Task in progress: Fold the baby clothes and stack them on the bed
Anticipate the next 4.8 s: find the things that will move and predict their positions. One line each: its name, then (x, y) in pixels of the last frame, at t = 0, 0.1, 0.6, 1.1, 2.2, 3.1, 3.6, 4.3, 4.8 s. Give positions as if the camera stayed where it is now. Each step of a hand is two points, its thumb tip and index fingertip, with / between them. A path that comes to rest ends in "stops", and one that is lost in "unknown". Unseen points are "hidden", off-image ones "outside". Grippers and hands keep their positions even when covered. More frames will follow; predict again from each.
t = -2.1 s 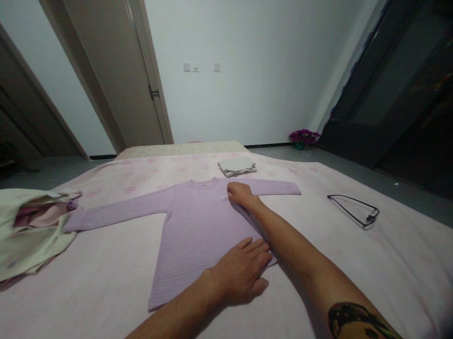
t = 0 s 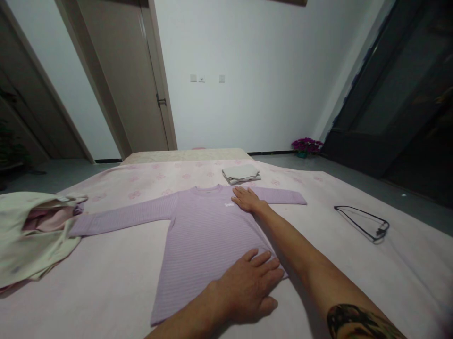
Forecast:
left hand: (282, 308)/(288, 275) (281, 308)/(289, 277) (277, 307)/(289, 290) (274, 309)/(286, 299) (195, 261)/(195, 239) (191, 292)/(189, 299) (194, 299)/(190, 305) (184, 237)/(182, 221) (200, 208)/(197, 197)
right hand: (233, 198)/(234, 190) (236, 197)/(238, 189) (247, 212)/(247, 206) (241, 224)/(240, 208) (255, 243)/(255, 226) (233, 241)/(231, 224) stops

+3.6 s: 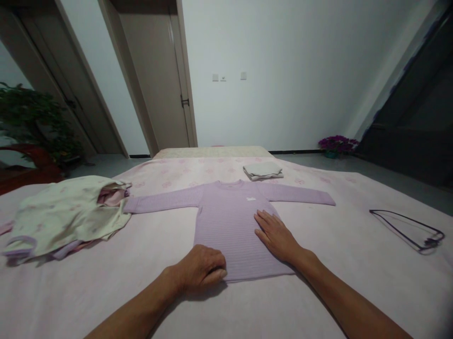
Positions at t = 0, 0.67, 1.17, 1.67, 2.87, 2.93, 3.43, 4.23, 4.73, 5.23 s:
lilac long-sleeved baby shirt: (234, 222) (234, 222) (234, 222) (234, 222) (234, 222) (234, 222) (235, 221) (235, 221) (239, 220) (249, 218)
left hand: (225, 272)/(221, 276) (211, 223)/(208, 210) (224, 200)/(221, 190) (215, 195)/(213, 190) (148, 195)/(147, 196) (154, 193)/(152, 194) (197, 206)/(197, 208) (201, 228)/(200, 224) (199, 256)/(204, 243) (224, 254)/(231, 244)
right hand: (256, 231)/(253, 217) (257, 231)/(254, 217) (257, 231)/(254, 217) (257, 231)/(254, 217) (258, 231)/(254, 218) (257, 231)/(254, 218) (257, 231)/(254, 218) (217, 212)/(217, 198) (240, 168)/(238, 163) (267, 152)/(268, 150)

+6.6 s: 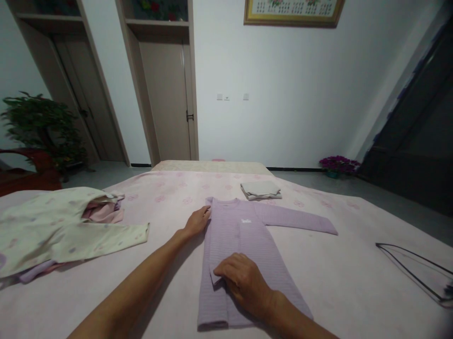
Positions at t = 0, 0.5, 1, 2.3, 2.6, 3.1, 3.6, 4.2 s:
left hand: (210, 211)/(213, 207) (211, 207)/(212, 200) (210, 207)/(211, 201) (228, 318)/(226, 320) (221, 318)/(216, 326) (217, 218)/(216, 210) (220, 211)/(214, 202) (217, 210)/(214, 202)
right hand: (223, 274)/(216, 277) (219, 285)/(213, 287) (219, 292)/(211, 291) (233, 291)/(220, 288) (232, 297)/(218, 294) (226, 306)/(209, 293) (218, 323)/(206, 301) outside/(196, 300)

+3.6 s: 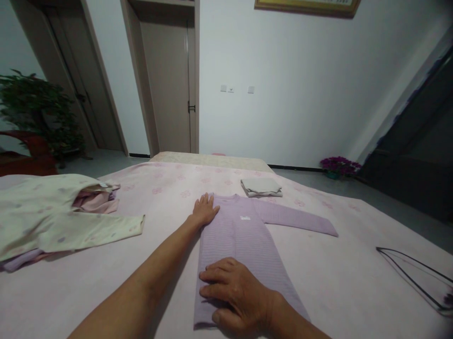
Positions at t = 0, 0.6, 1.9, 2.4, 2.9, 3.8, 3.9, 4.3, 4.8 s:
left hand: (219, 206)/(213, 197) (216, 205)/(213, 197) (229, 234)/(228, 221) (246, 287)/(247, 258) (246, 286)/(248, 257) (245, 285)/(248, 258) (244, 285)/(248, 258) (245, 285)/(248, 258) (237, 242)/(238, 231)
right hand: (213, 323)/(201, 300) outside/(190, 299) (257, 240)/(248, 244) (292, 228)/(288, 221) (288, 232)/(282, 224) (297, 229)/(292, 222) (306, 228)/(303, 220) (327, 226)/(332, 228) (294, 208)/(293, 210)

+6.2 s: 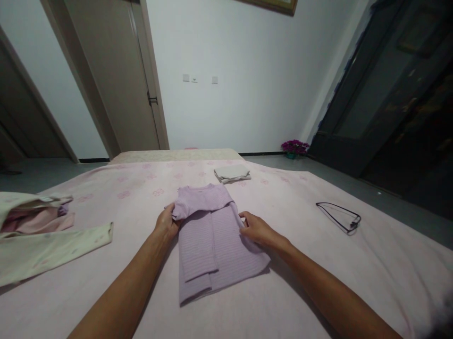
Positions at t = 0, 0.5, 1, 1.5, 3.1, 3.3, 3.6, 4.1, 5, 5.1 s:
left hand: (179, 203)/(181, 198) (176, 201)/(177, 195) (178, 201)/(178, 196) (168, 193)/(166, 188) (234, 251)/(235, 252) (234, 254)/(235, 254) (235, 259)/(235, 258) (240, 266)/(238, 261) (221, 224)/(226, 227) (219, 226)/(223, 228)
right hand: (244, 231)/(238, 218) (225, 235)/(220, 223) (217, 250)/(208, 237) (229, 206)/(225, 196) (217, 188)/(214, 189) (218, 189)/(215, 189) (217, 189)/(216, 187) (216, 189)/(214, 184) (223, 197)/(219, 191) (224, 203)/(219, 196)

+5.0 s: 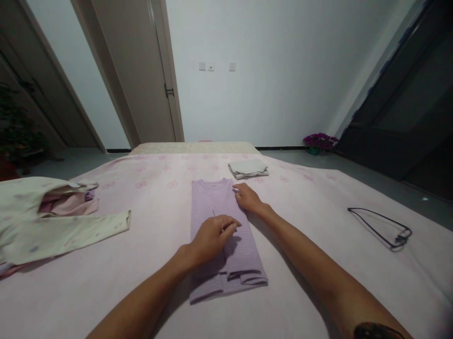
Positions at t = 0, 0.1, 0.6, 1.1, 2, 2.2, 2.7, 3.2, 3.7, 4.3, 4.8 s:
left hand: (236, 225)/(241, 228) (233, 227)/(238, 229) (217, 275)/(221, 267) (219, 269)/(219, 274) (220, 279)/(231, 265) (218, 275)/(229, 262) (223, 279)/(233, 272) (226, 279)/(231, 277) stops
right hand: (238, 194)/(233, 187) (239, 200)/(233, 193) (239, 286)/(228, 257) (240, 254)/(227, 246) (231, 223)/(223, 221) (224, 205)/(217, 200) (217, 204)/(216, 203) (221, 218)/(219, 203) (218, 208)/(220, 195) (220, 194)/(223, 185) (219, 197)/(221, 187)

